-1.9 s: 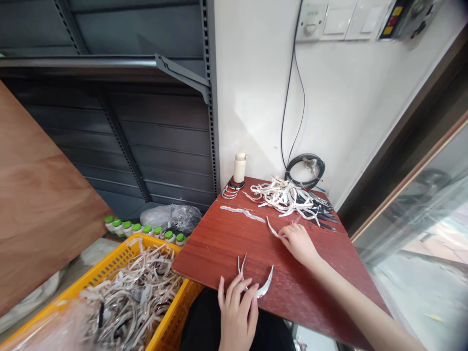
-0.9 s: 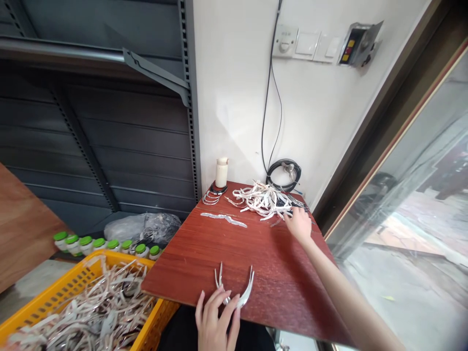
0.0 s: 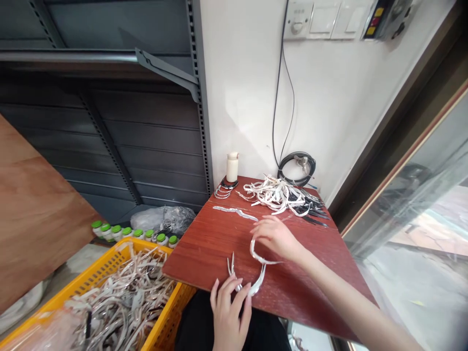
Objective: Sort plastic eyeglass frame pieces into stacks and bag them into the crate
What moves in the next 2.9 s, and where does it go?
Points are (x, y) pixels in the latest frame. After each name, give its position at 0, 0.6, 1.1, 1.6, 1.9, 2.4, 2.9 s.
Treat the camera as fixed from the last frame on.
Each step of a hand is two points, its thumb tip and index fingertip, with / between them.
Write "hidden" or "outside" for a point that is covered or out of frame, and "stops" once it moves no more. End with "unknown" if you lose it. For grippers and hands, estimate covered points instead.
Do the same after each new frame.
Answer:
white curved eyeglass frame piece: (257, 256) (240, 282) hidden hidden hidden hidden hidden
white curved eyeglass frame piece: hidden hidden (296, 213) (263, 232) (236, 274) hidden hidden
left hand: (241, 298)/(249, 286) (242, 297)/(240, 281) (242, 295)/(248, 282) (243, 294)/(248, 283) (241, 292)/(239, 281) (242, 291)/(246, 278) unknown
right hand: (257, 238)/(254, 242) (242, 282)/(244, 289) (297, 212)/(297, 211) (265, 234)/(264, 237) (241, 277)/(239, 283) (303, 201)/(299, 200) (304, 204)/(303, 207)

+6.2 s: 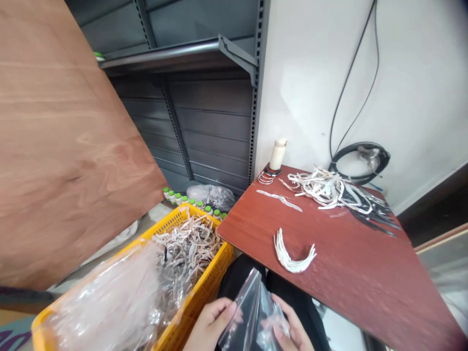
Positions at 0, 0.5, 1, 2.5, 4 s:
stack of white curved eyeglass frame pieces: (293, 266) (293, 266) (293, 266) (294, 265) (247, 326)
small clear plastic bag: (251, 314) (223, 285) hidden (233, 277) (234, 282)

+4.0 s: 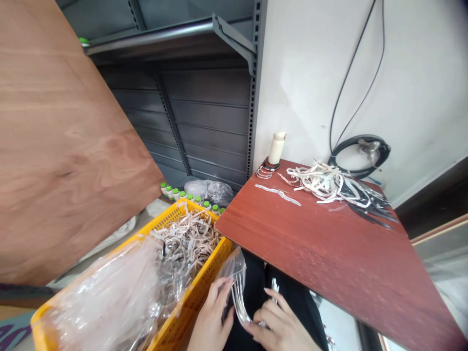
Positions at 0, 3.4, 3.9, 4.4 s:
left hand: (226, 307)/(235, 279) (300, 308)/(301, 288) (286, 325)/(283, 299) (275, 273)/(268, 268)

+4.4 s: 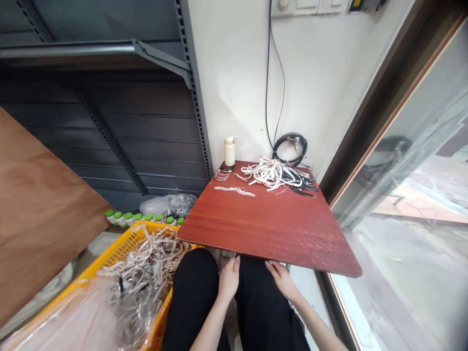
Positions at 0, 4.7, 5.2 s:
right hand: (266, 261)/(264, 268) (276, 174)/(273, 176) (271, 174)/(273, 176)

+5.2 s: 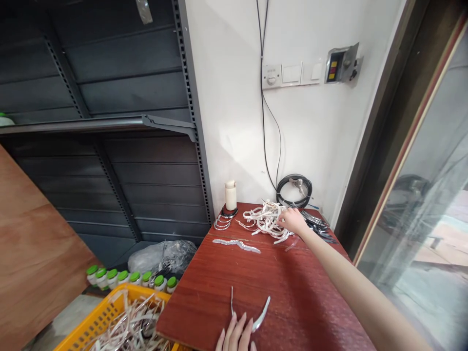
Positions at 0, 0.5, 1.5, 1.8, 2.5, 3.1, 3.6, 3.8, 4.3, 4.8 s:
wide shiny white eyeglass frame piece: (281, 222) (294, 288) outside stops
wide shiny white eyeglass frame piece: hidden hidden hidden hidden (247, 276) (297, 313) (305, 319) (315, 325) (297, 328) (305, 349)
right hand: (278, 222)/(281, 224) (280, 280)/(283, 286) (266, 231)/(268, 231) (262, 227)/(263, 227) (252, 271)/(255, 276) (301, 306)/(298, 308) (313, 310)/(314, 317) (365, 317)/(367, 328) (370, 349)/(361, 332) (276, 230)/(276, 231)

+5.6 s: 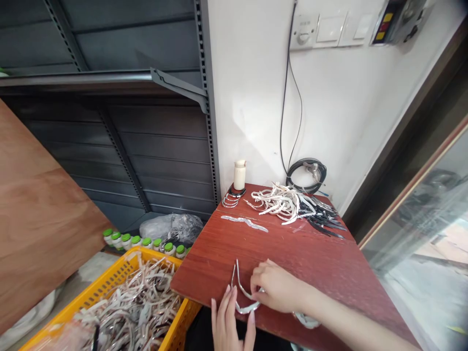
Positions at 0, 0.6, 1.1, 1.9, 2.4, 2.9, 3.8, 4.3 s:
white curved eyeglass frame piece: hidden hidden (272, 208) (246, 261) (241, 296) (249, 296) stops
wide shiny white eyeglass frame piece: hidden hidden hidden hidden hidden (275, 212) (304, 303) (305, 304)
left hand: (243, 310)/(235, 291) (245, 308)/(248, 304) unknown
right hand: (255, 294)/(256, 297) (281, 223)/(279, 226) (275, 209)/(272, 207) (235, 248)/(242, 254) (248, 300)/(244, 303) (274, 213)/(272, 213) (314, 306)/(311, 312) (282, 219)/(279, 218)

